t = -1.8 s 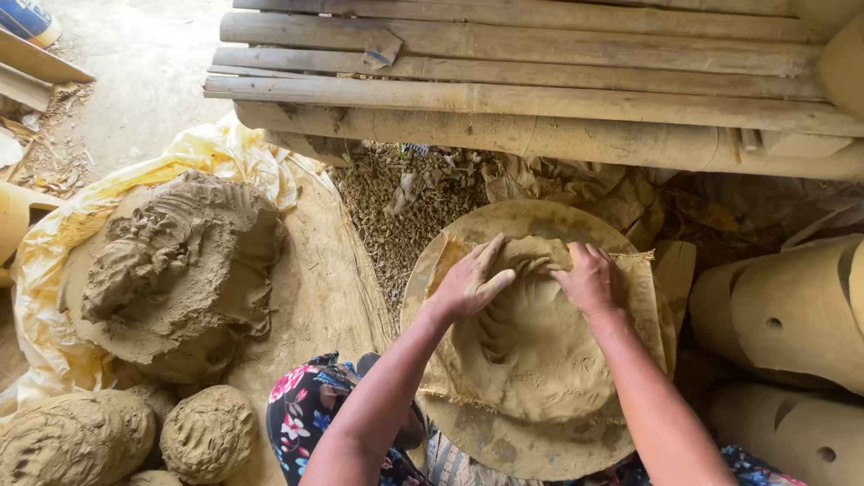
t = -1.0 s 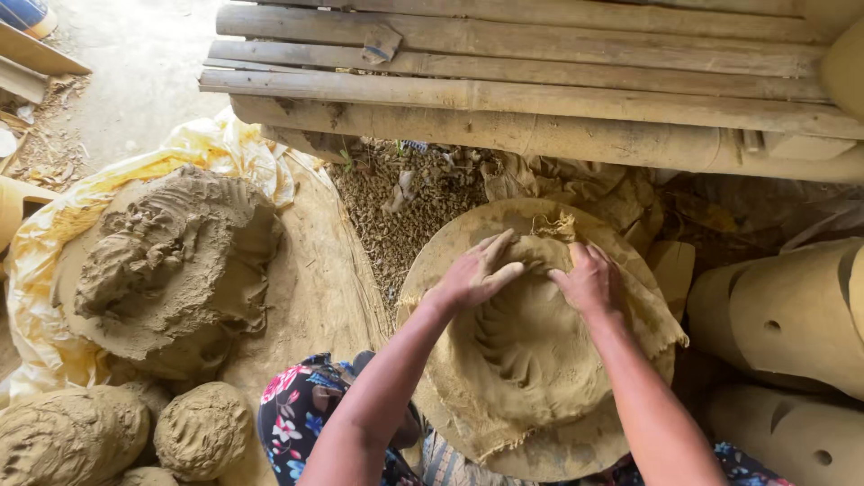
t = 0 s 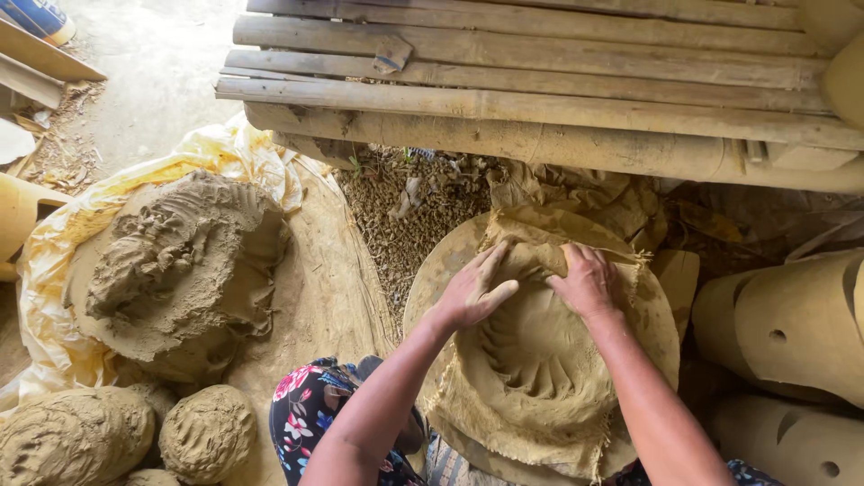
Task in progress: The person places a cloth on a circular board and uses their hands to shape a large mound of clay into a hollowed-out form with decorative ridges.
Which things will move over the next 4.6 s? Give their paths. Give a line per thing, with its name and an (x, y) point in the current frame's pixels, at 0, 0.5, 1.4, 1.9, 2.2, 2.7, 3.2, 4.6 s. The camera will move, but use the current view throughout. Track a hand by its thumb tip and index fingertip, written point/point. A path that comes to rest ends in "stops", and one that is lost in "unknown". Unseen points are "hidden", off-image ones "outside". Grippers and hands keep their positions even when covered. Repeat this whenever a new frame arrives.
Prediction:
left hand: (516, 283)/(502, 239) (520, 270)/(503, 230) (513, 269)/(498, 231) (506, 271)/(496, 237) (512, 268)/(502, 234) (505, 272)/(498, 241) (495, 267)/(493, 238) (499, 277)/(489, 241)
right hand: (543, 284)/(568, 237) (545, 277)/(567, 231) (546, 282)/(568, 226) (538, 280)/(562, 232) (542, 276)/(558, 239) (536, 286)/(554, 235) (528, 289)/(548, 227) (530, 296)/(558, 233)

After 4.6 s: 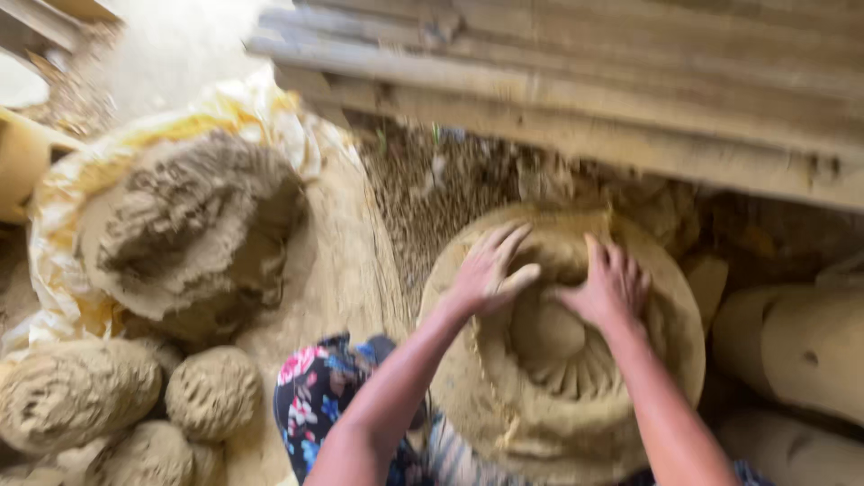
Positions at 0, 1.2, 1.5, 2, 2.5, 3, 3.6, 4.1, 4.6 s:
round turntable board: (562, 344) (554, 353) (557, 340) (566, 347) (577, 327) (583, 344) (574, 337) stops
square burlap cloth: (567, 335) (559, 348) (553, 333) (571, 338) (590, 317) (590, 335) (581, 325) (587, 330) (571, 335)
hollowed ridged clay form: (560, 333) (556, 349) (558, 333) (568, 335) (583, 315) (586, 327) (581, 320) (580, 324) (575, 326)
left hand: (530, 272)/(521, 234) (512, 279)/(510, 252) (523, 278)/(519, 242) (474, 279)/(471, 257) (485, 381)/(473, 378) (466, 323)/(453, 309) (455, 340)/(444, 342) (474, 292)/(466, 306) (449, 364)/(426, 358)
right hand: (553, 294)/(592, 234) (547, 296)/(581, 231) (557, 280)/(579, 234) (560, 317)/(597, 267) (611, 435)/(599, 419) (692, 467)/(686, 451) (628, 457)/(628, 426) (607, 466)/(609, 436) (620, 449)/(624, 425)

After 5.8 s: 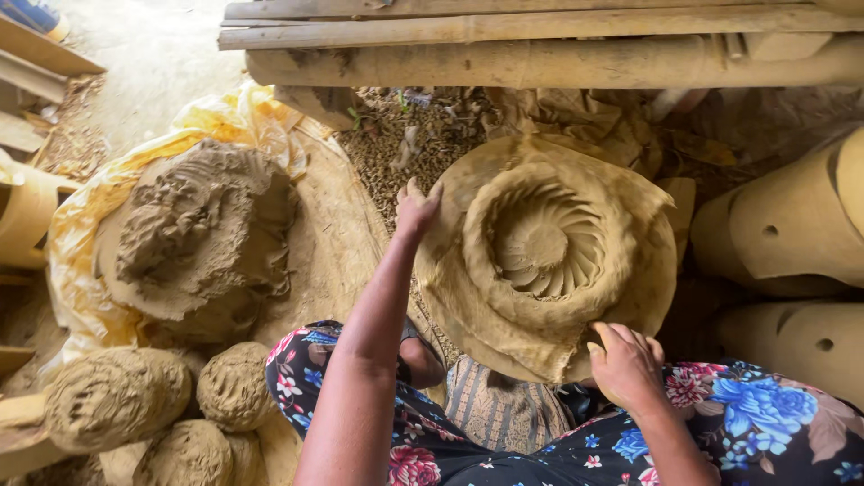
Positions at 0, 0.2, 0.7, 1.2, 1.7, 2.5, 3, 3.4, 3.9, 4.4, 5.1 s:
small lump of clay scraps: hidden hidden hidden hidden hidden hidden hidden hidden (625, 284) (627, 293) (620, 304)
left hand: (439, 184)/(408, 177) (434, 200)/(418, 206) (403, 253)/(376, 252) (413, 257)/(417, 258) (422, 209)/(422, 226) (417, 228)/(422, 234) (388, 229)/(386, 230) (418, 270)/(417, 268) (418, 223)/(420, 226) (393, 260)/(373, 255) (434, 315)/(421, 319)
right hand: (593, 345)/(596, 327) (604, 327)/(610, 314) (626, 299)/(627, 275) (618, 300)/(622, 285) (621, 297)/(622, 277) (619, 306)/(624, 289) (618, 307)/(626, 290) (621, 307)/(629, 294) (620, 304)/(623, 292) (615, 309)/(623, 296) (607, 318)/(616, 298)

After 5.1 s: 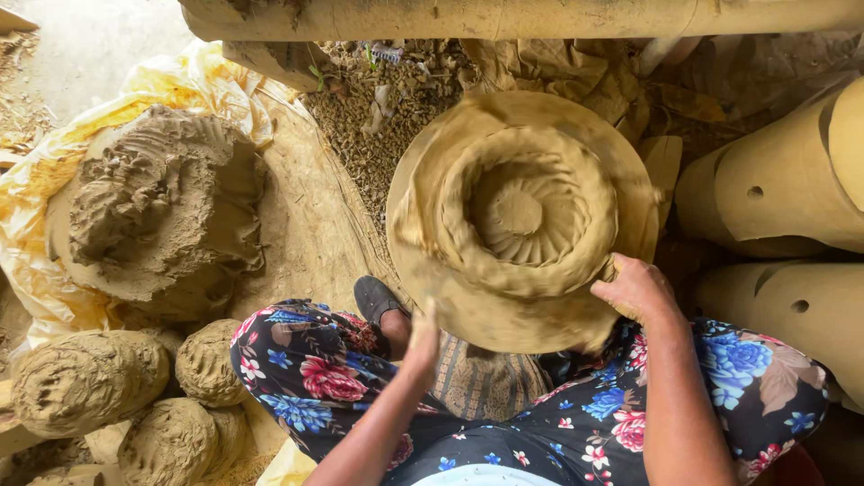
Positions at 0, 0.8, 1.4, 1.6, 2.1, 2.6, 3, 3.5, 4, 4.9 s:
round turntable board: (522, 223) (523, 225) (528, 224) (527, 231) (515, 240) (520, 242) (523, 245) (526, 242) (528, 244) (521, 234)
square burlap cloth: (527, 219) (525, 219) (530, 220) (529, 227) (519, 234) (524, 229) (527, 239) (532, 233) (535, 236) (527, 224)
hollowed ridged clay form: (527, 211) (529, 211) (531, 211) (532, 218) (522, 224) (528, 223) (528, 229) (530, 226) (532, 226) (528, 219)
small lump of clay scraps: (607, 271) (609, 274) (606, 274) (611, 281) (722, 296) (778, 290) (678, 267) (640, 266) (711, 163) (521, 142)
left hand: (418, 288)/(405, 291) (399, 256)/(373, 256) (455, 327)/(456, 328) (437, 334)/(437, 329) (384, 202)/(371, 182) (371, 194)/(350, 192) (372, 199)/(363, 203) (377, 197)/(382, 202) (378, 219)/(392, 220) (368, 244)/(364, 245)
right hand: (595, 286)/(603, 266) (593, 291)/(604, 269) (592, 292)/(605, 273) (597, 302)/(607, 281) (681, 335)/(723, 262) (734, 320)/(782, 271) (761, 264)/(662, 232) (649, 262)/(634, 255) (633, 267)/(697, 157) (543, 170)/(536, 185)

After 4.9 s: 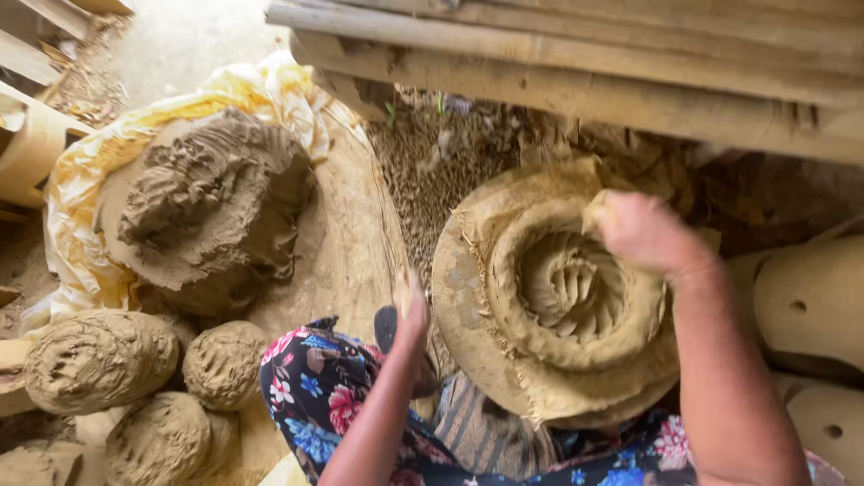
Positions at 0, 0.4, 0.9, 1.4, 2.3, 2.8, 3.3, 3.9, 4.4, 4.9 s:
square burlap cloth: (574, 288) (569, 294) (574, 290) (572, 303) (578, 293) (573, 282) (573, 301) (575, 293) (572, 307) (572, 299)
hollowed ridged clay form: (576, 282) (573, 287) (576, 288) (569, 296) (579, 290) (576, 280) (576, 297) (577, 289) (575, 304) (576, 293)
small lump of clay scraps: (595, 215) (595, 227) (570, 306) (596, 296) (560, 314) (629, 248) (552, 312) (549, 315) (578, 292) (553, 308)
left hand: (415, 274)/(407, 273) (431, 294)/(421, 288) (421, 238)/(413, 237) (424, 258)/(422, 255) (417, 253)/(407, 252) (410, 282)/(405, 279) (434, 283)/(437, 280) (428, 285)/(423, 282) (420, 279)/(414, 279) (420, 273)/(409, 271)
right hand: (613, 245)/(603, 258) (596, 259)/(583, 269) (573, 298)/(571, 303) (599, 305)/(586, 316) (561, 304)/(551, 298) (561, 298)/(552, 305) (550, 302)/(546, 304) (551, 303)/(544, 305) (573, 310)/(561, 316) (557, 295)/(549, 298)

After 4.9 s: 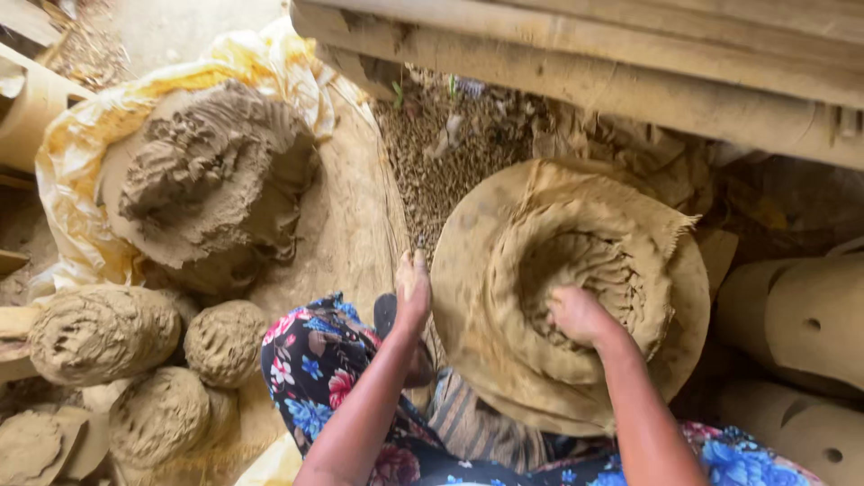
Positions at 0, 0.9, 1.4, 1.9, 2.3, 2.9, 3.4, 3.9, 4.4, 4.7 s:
small lump of clay scraps: (553, 305) (590, 260) (555, 308) (578, 285) (584, 259) (586, 269) (573, 299) (540, 294) hidden hidden
left hand: (418, 262)/(408, 258) (434, 262)/(434, 258) (411, 219)/(405, 211) (416, 222)/(446, 233) (408, 215)/(432, 220) (419, 198)/(417, 193) (474, 171)/(455, 162) (445, 239)/(446, 235) (566, 196)/(568, 186) (543, 215)/(542, 201)
right hand: (558, 292)/(550, 294) (575, 282)/(565, 286) (546, 304)/(546, 304) (575, 296)/(570, 301) (580, 279)/(567, 283) (587, 285)/(582, 281) (572, 303)/(570, 302) (541, 296)/(541, 305) (602, 269)/(663, 236) (594, 255)/(638, 214)

